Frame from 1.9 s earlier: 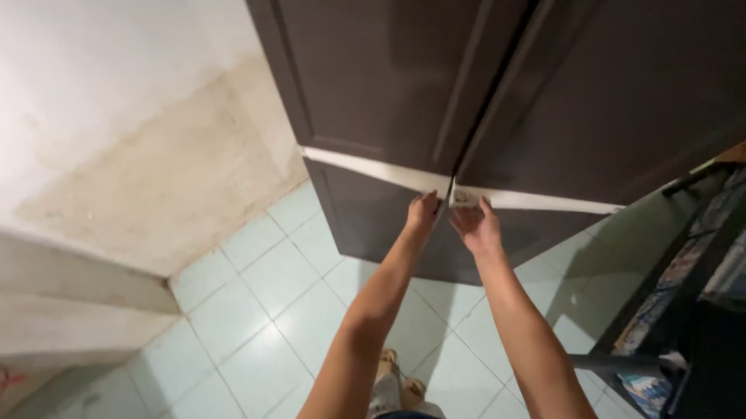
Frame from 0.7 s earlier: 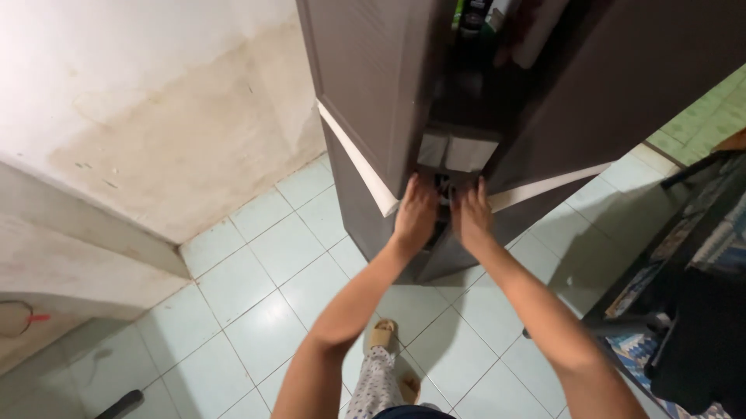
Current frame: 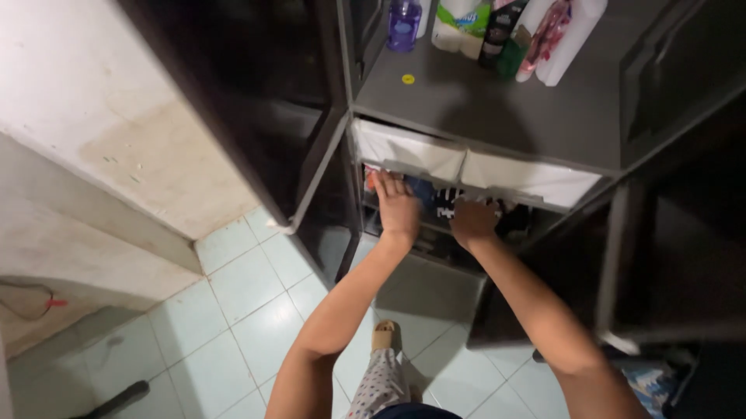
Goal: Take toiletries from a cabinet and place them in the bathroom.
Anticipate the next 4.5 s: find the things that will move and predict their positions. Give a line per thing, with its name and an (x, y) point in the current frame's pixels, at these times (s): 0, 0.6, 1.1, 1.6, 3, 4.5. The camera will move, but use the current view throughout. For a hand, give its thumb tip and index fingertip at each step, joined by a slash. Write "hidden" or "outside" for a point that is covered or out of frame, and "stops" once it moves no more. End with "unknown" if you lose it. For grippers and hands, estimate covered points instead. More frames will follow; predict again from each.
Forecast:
dark brown cabinet door (left-hinged): (274, 151) (231, 97) stops
dark brown cabinet door (right-hinged): (641, 262) (618, 184) hidden hidden outside (660, 195)
white toilet paper roll: hidden outside outside outside (715, 245) (745, 349)
left hand: (409, 198)/(399, 177) (450, 86)/(437, 49) (449, 47)/(436, 7) outside (703, 276)/(689, 201) outside
right hand: (454, 221)/(462, 206) (454, 80)/(469, 40) (452, 32)/outside (445, 9)/outside outside (740, 350)/(745, 336)

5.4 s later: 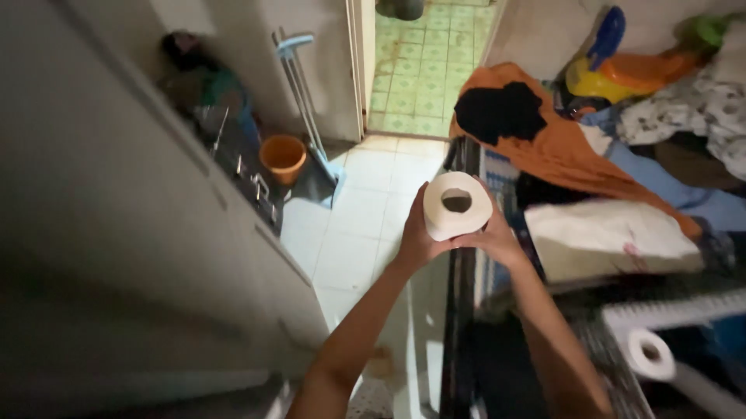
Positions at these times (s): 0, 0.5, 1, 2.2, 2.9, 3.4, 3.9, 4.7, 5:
white toilet paper roll: (456, 206) (454, 80) outside outside outside outside outside outside outside
cream door with metal knob: (367, 52) (367, 52) (367, 52) (367, 52) (367, 52) (367, 52) outside outside (431, 42)
left hand: (465, 242)/(425, 185) (453, 113)/(431, 58) (438, 19)/outside outside outside outside outside outside outside
right hand: (452, 242)/(471, 175) (449, 104)/(460, 65) (439, 17)/(438, 3) outside outside outside outside outside outside

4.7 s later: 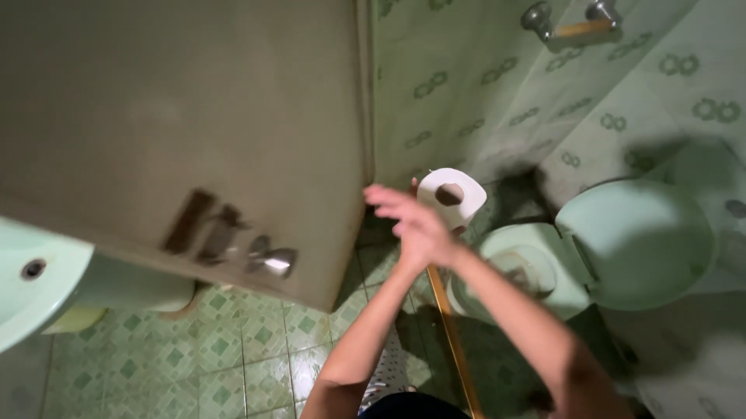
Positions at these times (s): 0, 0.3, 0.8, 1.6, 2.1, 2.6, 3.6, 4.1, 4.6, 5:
white toilet paper roll: (451, 198) (458, 137) (505, 80) (517, 69) (525, 65) (531, 65) (549, 65) (566, 85) (549, 80) (549, 81)
cream door with metal knob: (210, 140) (240, 111) stops
wooden toilet paper spindle: (582, 28) (582, 28) (582, 28) (574, 51) (579, 34) (574, 32) (572, 65) (571, 78) (552, 71) (551, 72)
left hand: (464, 229)/(413, 182) (466, 163)/(424, 113) (503, 105)/(491, 55) (511, 81)/(510, 52) (522, 74)/(514, 44) (526, 76)/(526, 53) (517, 64)/(519, 53) (536, 80)/(535, 76) (530, 81)/(522, 77) (528, 82)/(522, 78)
right hand: (396, 230)/(377, 214) (494, 96)/(492, 73) (563, 56)/(571, 30) (561, 62)/(554, 55) (558, 52)/(556, 39) (565, 52)/(544, 38) (578, 73)/(572, 60) (595, 80)/(596, 71) (575, 67)/(571, 65) (576, 70)/(572, 67)

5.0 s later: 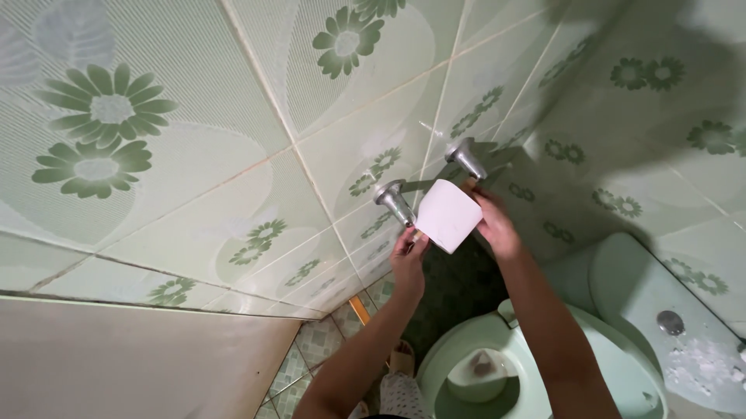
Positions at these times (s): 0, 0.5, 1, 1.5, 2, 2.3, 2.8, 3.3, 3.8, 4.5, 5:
white toilet paper roll: (448, 215) (450, 204) (460, 191) (458, 190) (454, 195) (445, 198) (450, 200) (450, 200) hidden hidden hidden
cream door with metal knob: (128, 363) (128, 363) (128, 363) (128, 363) (128, 363) (128, 363) (128, 363) (128, 363) (128, 363) outside outside
wooden toilet paper spindle: (446, 209) (446, 205) (442, 206) (438, 207) (433, 208) (428, 211) hidden hidden hidden hidden hidden
left hand: (423, 238)/(416, 227) (428, 225)/(424, 218) (438, 219)/(428, 206) (428, 225)/(422, 214) (427, 221)/(422, 216) (426, 222)/(421, 213) (386, 294)/(376, 260) (252, 413)/(223, 392) outside outside outside
right hand: (472, 191)/(467, 186) (472, 194)/(491, 173) (436, 217)/(430, 206) (429, 221)/(422, 209) (441, 228)/(471, 178) (433, 231)/(462, 183) (412, 293)/(435, 256) outside/(269, 384) outside outside outside

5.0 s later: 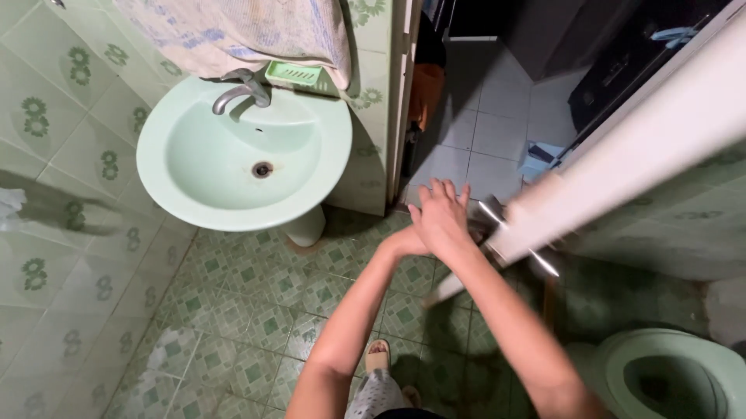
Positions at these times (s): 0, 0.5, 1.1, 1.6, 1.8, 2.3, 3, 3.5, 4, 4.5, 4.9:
cream door with metal knob: (618, 151) (636, 234) (636, 234) hidden hidden hidden hidden hidden hidden hidden hidden
left hand: (450, 243)/(456, 220) (463, 182)/(466, 146) (489, 52)/(492, 20) outside outside outside outside outside outside outside outside
right hand: (412, 210)/(421, 190) (472, 160)/(489, 140) (503, 56)/(517, 39) outside outside outside outside outside outside outside outside

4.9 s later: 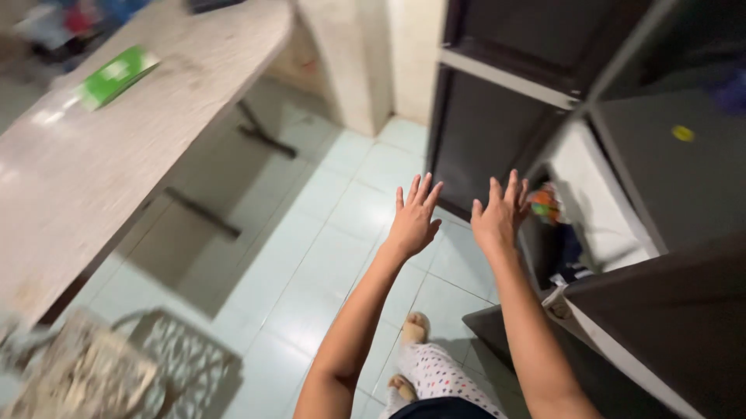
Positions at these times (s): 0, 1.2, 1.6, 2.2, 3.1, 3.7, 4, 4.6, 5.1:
dark brown cabinet door (right-hinged): (641, 343) (641, 343) (641, 343) (641, 343) outside (719, 366) (719, 366) (719, 366) hidden
black and pink cosmetic tube: hidden outside outside outside (570, 375) outside outside outside outside
left hand: (438, 224)/(440, 183) (641, 171)/(700, 153) outside outside (516, 389)/(563, 396) outside outside outside outside
right hand: (474, 202)/(492, 178) (729, 210)/outside outside outside outside outside outside outside outside

